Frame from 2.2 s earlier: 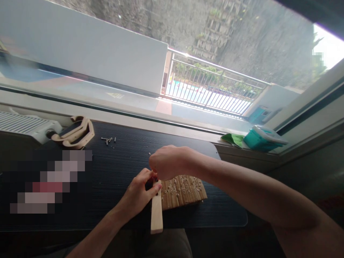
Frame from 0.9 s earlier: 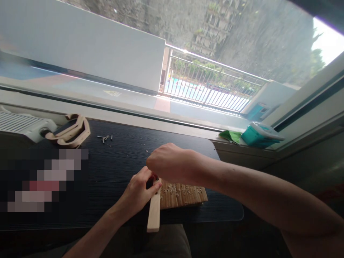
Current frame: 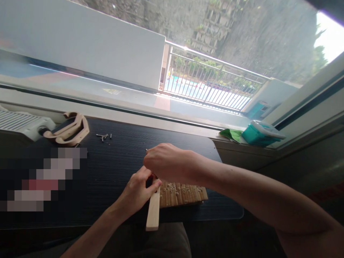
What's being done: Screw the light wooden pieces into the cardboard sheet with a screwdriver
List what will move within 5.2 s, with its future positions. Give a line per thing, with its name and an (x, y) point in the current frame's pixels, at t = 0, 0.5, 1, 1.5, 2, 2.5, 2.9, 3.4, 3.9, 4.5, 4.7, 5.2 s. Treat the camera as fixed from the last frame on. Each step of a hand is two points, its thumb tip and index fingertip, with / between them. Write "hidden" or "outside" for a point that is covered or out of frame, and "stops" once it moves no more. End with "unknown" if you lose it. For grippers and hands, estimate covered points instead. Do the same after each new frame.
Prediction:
right hand: (156, 169)/(156, 174) (159, 169)/(157, 172) (161, 171)/(159, 171) (161, 169)/(160, 172) (160, 171)/(160, 175) (164, 169)/(163, 172) (162, 170)/(161, 172) stops

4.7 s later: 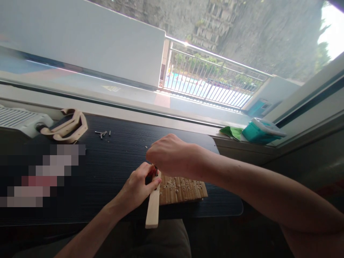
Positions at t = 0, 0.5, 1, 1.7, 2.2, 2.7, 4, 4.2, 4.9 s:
right hand: (161, 165)/(158, 167) (159, 167)/(158, 167) (163, 172)/(162, 176) (162, 166)/(160, 168) (159, 164)/(156, 163) (161, 169)/(161, 168) (161, 169)/(160, 170) (163, 170)/(160, 170) (163, 168)/(162, 169)

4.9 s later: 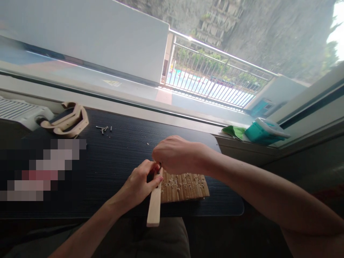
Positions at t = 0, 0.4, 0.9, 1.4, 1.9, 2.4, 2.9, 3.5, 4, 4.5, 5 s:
left hand: (160, 176)/(158, 173) (160, 176)/(158, 173) (159, 176)/(158, 173) (160, 175)/(157, 174) (160, 175)/(158, 173) (159, 175)/(157, 174) (159, 175)/(157, 175) (160, 175)/(158, 174) (159, 176)/(158, 174) (159, 176)/(157, 168) (162, 165)/(164, 163)

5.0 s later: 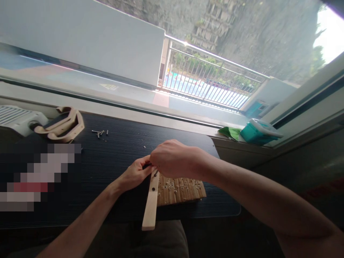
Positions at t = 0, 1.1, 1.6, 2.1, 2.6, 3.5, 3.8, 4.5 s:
light wooden bracket piece: (153, 196) (163, 195) (154, 183) (159, 177) stops
corrugated cardboard block: (181, 189) (170, 187) (160, 152) (160, 151) (163, 151) (162, 152) stops
black-handled screwdriver: (157, 171) (156, 176) (160, 174) (164, 173) stops
left hand: (158, 167)/(161, 165) (148, 187)/(153, 164) (152, 186)/(153, 175) (159, 180)/(158, 173) stops
right hand: (161, 166)/(161, 170) (161, 171)/(164, 177) (161, 175)/(165, 183) (169, 169)/(171, 178) (172, 175)/(174, 182) (176, 176)/(177, 181) (172, 173)/(176, 183) (171, 174)/(176, 183)

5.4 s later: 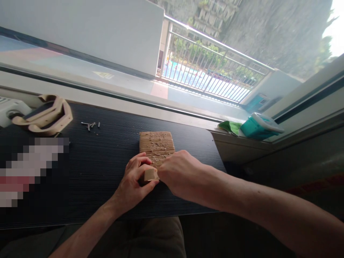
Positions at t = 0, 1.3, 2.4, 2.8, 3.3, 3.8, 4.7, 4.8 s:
light wooden bracket piece: (153, 175) (151, 175) (148, 178) (167, 173) (168, 173) (169, 173) (171, 171) (171, 171)
black-handled screwdriver: hidden hidden hidden (174, 181) (166, 187) (166, 185) stops
right hand: (168, 176)/(169, 183) (157, 175)/(159, 178) (153, 171)/(156, 178) (178, 184)/(170, 174) (168, 191)/(166, 193) (169, 191)/(166, 191) stops

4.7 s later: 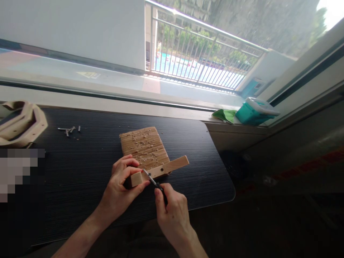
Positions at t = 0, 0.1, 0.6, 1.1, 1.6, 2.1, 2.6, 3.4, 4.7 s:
light wooden bracket piece: (160, 171) (160, 170) (159, 171) (159, 171) (158, 171) (157, 170) (155, 172) (142, 174) (141, 175)
corrugated cardboard block: (144, 149) (144, 148) (143, 150) (142, 150) (141, 149) (140, 149) (138, 151) (136, 150) (131, 144)
black-handled screwdriver: (156, 185) (157, 184) (159, 186) (191, 155) (189, 140) (159, 187) (156, 189) hidden hidden
right hand: (159, 191)/(156, 194) (160, 190)/(157, 194) (162, 191)/(160, 194) (183, 162)/(187, 153) (189, 145)/(187, 140) (163, 192)/(155, 185) (162, 196)/(154, 187) (146, 187)/(149, 194) (153, 170)/(154, 172)

